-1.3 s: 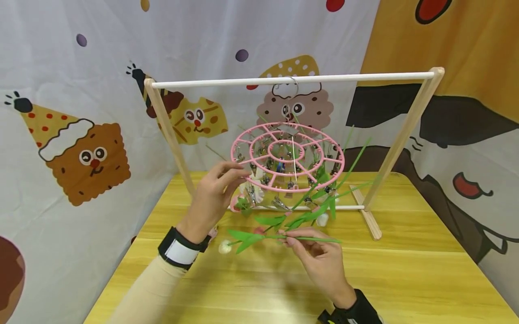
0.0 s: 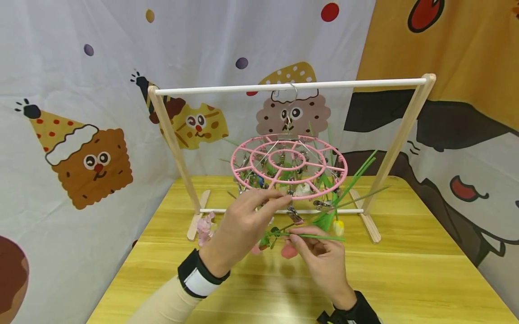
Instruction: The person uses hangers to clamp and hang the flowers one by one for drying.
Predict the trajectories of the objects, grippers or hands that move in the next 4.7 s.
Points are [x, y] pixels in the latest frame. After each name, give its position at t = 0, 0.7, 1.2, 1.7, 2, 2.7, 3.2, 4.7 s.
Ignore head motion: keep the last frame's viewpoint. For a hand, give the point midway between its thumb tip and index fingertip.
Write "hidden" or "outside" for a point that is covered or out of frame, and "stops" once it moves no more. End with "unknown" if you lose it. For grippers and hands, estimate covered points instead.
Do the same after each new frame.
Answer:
white tulip with green stem: [284, 234] [286, 233] [293, 233] [289, 228] [288, 225] [286, 222] [287, 220] [288, 215]
left hand: [287, 202] [301, 208] [304, 218] [277, 213] [278, 206] [284, 201] [286, 207] [281, 208]
right hand: [296, 238] [297, 237] [301, 235] [307, 230] [306, 227] [304, 224] [306, 222] [304, 217]

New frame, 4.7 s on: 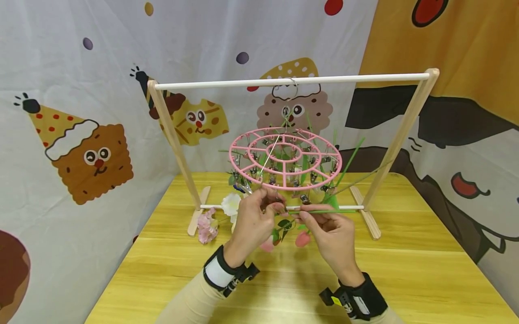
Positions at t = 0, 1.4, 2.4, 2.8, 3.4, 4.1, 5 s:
pink ruffled flower: [208, 226] [208, 226] [208, 226] [206, 223] [204, 219] [208, 226] [240, 258]
left hand: [283, 204] [278, 207] [237, 215] [233, 223] [233, 224] [233, 241] [261, 250]
right hand: [305, 214] [307, 218] [288, 238] [269, 251] [262, 257] [265, 255] [286, 244]

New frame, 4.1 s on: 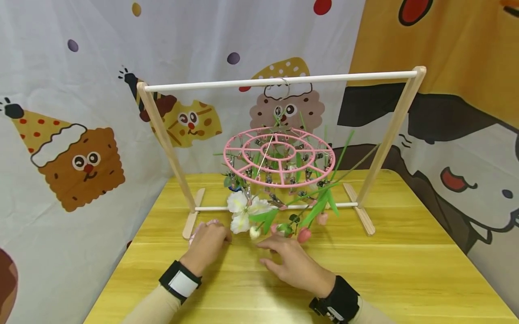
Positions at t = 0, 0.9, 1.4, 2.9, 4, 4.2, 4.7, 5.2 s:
pink ruffled flower: [203, 229] [236, 260] [254, 257] [248, 253] [256, 243] [257, 244] [256, 241] [252, 239]
left hand: [229, 243] [257, 251] [274, 241] [238, 170] [260, 185] [259, 196] [256, 195] [251, 187]
right hand: [261, 255] [282, 244] [284, 234] [290, 236] [294, 223] [293, 222] [291, 219] [288, 219]

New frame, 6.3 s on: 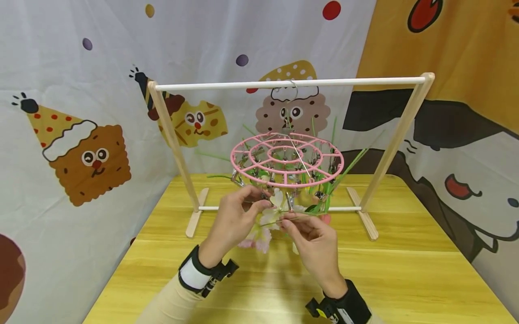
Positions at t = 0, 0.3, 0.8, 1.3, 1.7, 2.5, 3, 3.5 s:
pink ruffled flower: [257, 237] [265, 235] [279, 234] [282, 233] [281, 234] [283, 232] [282, 230] [272, 226]
left hand: [273, 202] [278, 205] [282, 207] [281, 208] [282, 208] [286, 208] [285, 202] [273, 196]
right hand: [289, 223] [297, 220] [305, 216] [306, 216] [305, 216] [306, 216] [306, 214] [302, 218]

